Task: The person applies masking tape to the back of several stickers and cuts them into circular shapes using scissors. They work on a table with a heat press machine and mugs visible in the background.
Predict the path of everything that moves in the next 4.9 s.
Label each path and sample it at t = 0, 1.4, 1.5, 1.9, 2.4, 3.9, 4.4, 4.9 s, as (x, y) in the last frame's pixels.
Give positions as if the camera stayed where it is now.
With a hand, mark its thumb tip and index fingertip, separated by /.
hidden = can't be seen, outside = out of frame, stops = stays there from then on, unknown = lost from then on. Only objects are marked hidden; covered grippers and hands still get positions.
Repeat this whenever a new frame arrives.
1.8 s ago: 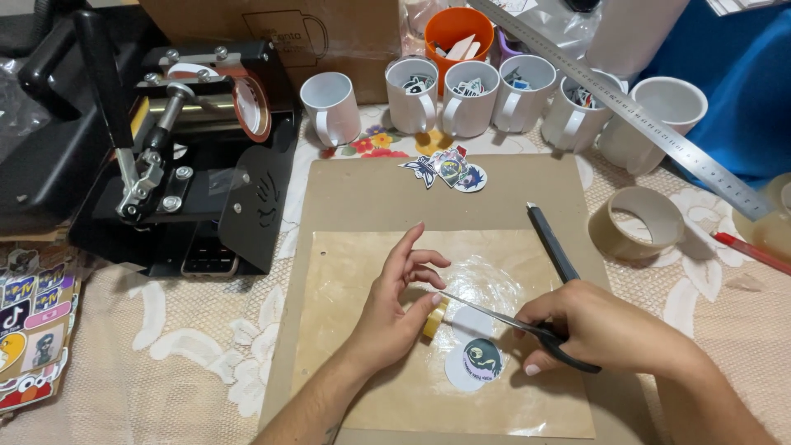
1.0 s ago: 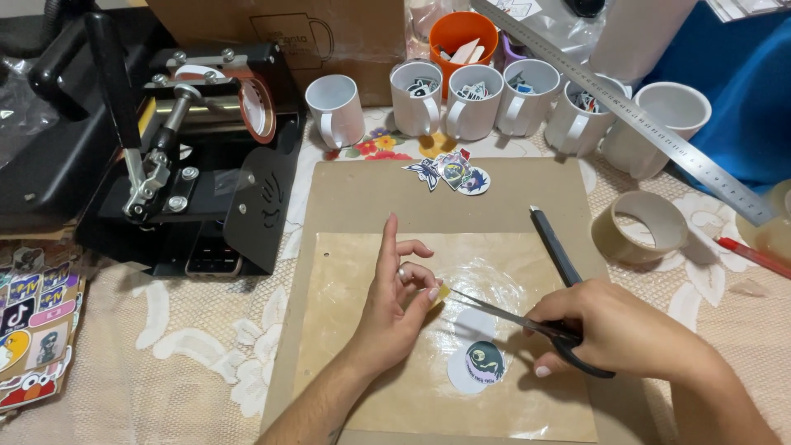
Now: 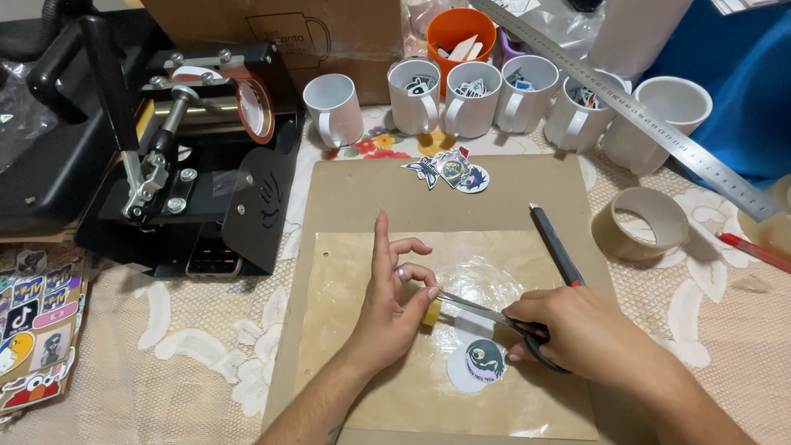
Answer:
black-handled scissors: (504, 320) (472, 279) stops
small yellow tape roll: (431, 311) (420, 269) stops
round sticker with blue cartoon figure: (471, 179) (468, 185) (467, 186) (476, 188) (446, 274) (445, 291) (471, 366) (471, 366)
left hand: (434, 290)/(383, 214) (406, 276)/(328, 211) (409, 277)/(333, 214) (408, 274)/(333, 210) (427, 297)/(365, 213) (446, 299)/(367, 217) (425, 283)/(376, 211) (429, 283)/(387, 216)
right hand: (508, 347)/(529, 343) (483, 198)/(478, 177) (475, 204)/(475, 171) (488, 194)/(486, 196) (469, 273)/(459, 273) (450, 298)/(448, 288) (481, 272)/(483, 269) (467, 189)/(473, 168)

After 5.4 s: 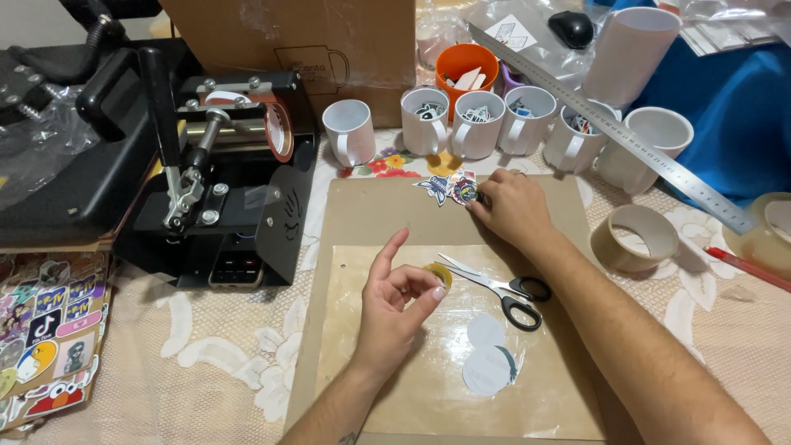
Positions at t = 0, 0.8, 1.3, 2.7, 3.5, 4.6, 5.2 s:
red and black Raptors sticker: hidden (489, 199) (462, 267) (435, 276) (464, 311) (436, 283) (442, 282)
left hand: (444, 290)/(404, 229) (441, 287)/(403, 230) (441, 288)/(381, 227) (414, 278)/(343, 225) (450, 303)/(400, 228) (425, 287)/(375, 239) (431, 289)/(388, 241)
right hand: (466, 204)/(483, 194) (495, 182)/(492, 186) (471, 247)/(466, 246) (478, 271)/(481, 250) (458, 274)/(454, 271) (469, 277)/(468, 265) (452, 296)/(457, 306)

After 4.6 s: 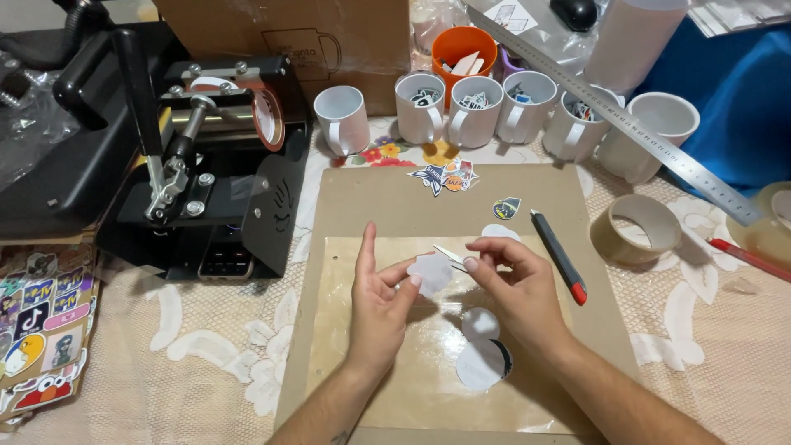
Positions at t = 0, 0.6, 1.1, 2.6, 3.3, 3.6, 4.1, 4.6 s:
red and black Raptors sticker: (430, 273) (437, 272) (438, 271) (452, 292) (463, 287) (464, 286) (468, 283) (460, 303)
left hand: (419, 277)/(368, 228) (424, 279)/(382, 230) (426, 282)/(387, 231) (438, 285)/(385, 228) (438, 284)/(408, 234) (457, 302)/(419, 239) (450, 302)/(414, 235) (427, 294)/(436, 270)
right hand: (464, 267)/(464, 254) (447, 287)/(452, 296) (448, 280)/(454, 293) (469, 300)/(477, 311) (493, 261)/(491, 274) (492, 262)/(492, 275) (493, 262)/(496, 272) (481, 264)/(468, 260)

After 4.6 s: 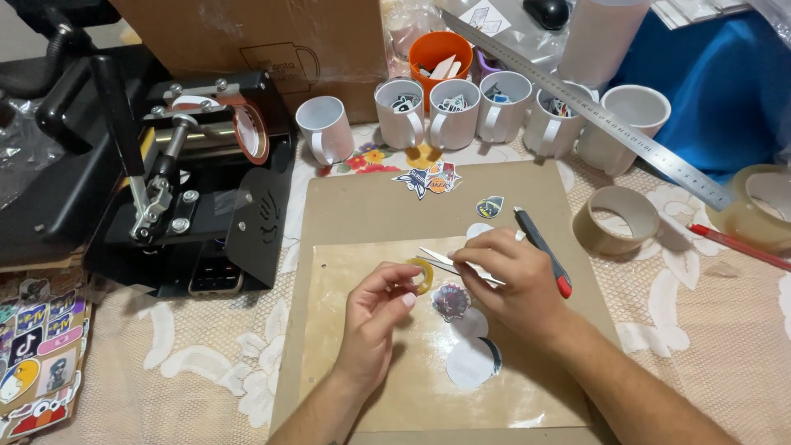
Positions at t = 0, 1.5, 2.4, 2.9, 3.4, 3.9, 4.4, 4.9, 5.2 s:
orange basketball sticker: (491, 240) (491, 240) (446, 292) (448, 290) (449, 287) (460, 318) (466, 319) (464, 329) (464, 329)
round green logo sticker: (478, 232) (478, 232) (435, 282) (423, 283) (409, 277) (412, 279) (415, 291) (411, 286) (412, 283)
left hand: (411, 299)/(419, 275) (404, 291)/(385, 255) (429, 284)/(429, 266) (417, 282)/(420, 287) (393, 271)/(399, 276) (403, 286)/(412, 262) (408, 285)/(404, 274) (400, 283)/(412, 270) (399, 281)/(412, 269)
right hand: (463, 266)/(450, 263) (491, 248)/(491, 204) (450, 277)/(450, 220) (449, 311)/(434, 292) (458, 275)/(455, 247) (432, 292)/(422, 293) (438, 290)/(426, 280) (433, 302)/(422, 296) (432, 303)/(420, 298)

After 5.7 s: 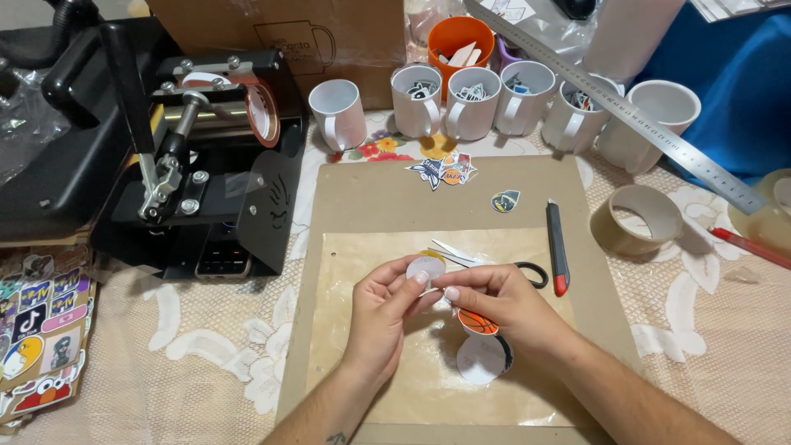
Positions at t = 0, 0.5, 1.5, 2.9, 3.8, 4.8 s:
small yellow tape roll: (429, 261) (429, 261) (429, 261) (441, 284) (460, 322) (460, 326)
orange basketball sticker: (477, 321) (479, 319) (520, 235) (498, 240) stops
round green logo sticker: (425, 272) (428, 270) (403, 258) (475, 304) stops
left hand: (424, 274)/(426, 259) (420, 272)/(421, 256) (397, 265)/(387, 245) (431, 297)/(437, 285) (456, 352)/(453, 307) (445, 324)/(456, 311)
right hand: (447, 293)/(432, 287) (448, 293)/(434, 286) (526, 225)/(516, 205) (456, 290)/(449, 263) (474, 325)/(467, 305) (472, 346)/(497, 348)

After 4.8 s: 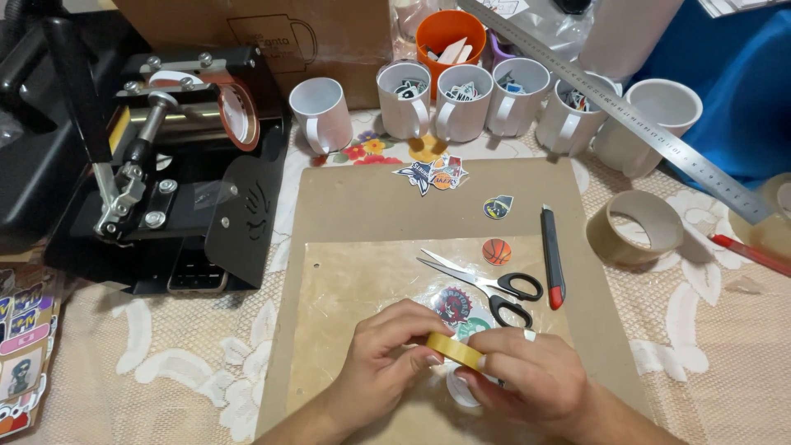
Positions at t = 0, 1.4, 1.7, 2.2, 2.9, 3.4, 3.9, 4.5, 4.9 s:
small yellow tape roll: (455, 351) (457, 342) (443, 351) (448, 336) (446, 338) (447, 339) (444, 340) (452, 342) (454, 349)
left hand: (439, 350)/(451, 333) (453, 358)/(448, 330) (451, 358)/(455, 330) (442, 343)/(445, 318) (442, 338)/(447, 328) (448, 345)/(455, 326) (438, 339)/(453, 324) (439, 340)/(451, 328) (434, 343)/(450, 331)
right hand: (468, 370)/(495, 372) (468, 360)/(473, 340) (457, 364)/(468, 362) (463, 357)/(470, 344) (469, 360)/(469, 347) (469, 356)/(465, 347) (467, 367)/(467, 354) (469, 366)/(470, 350) (466, 368)/(493, 370)

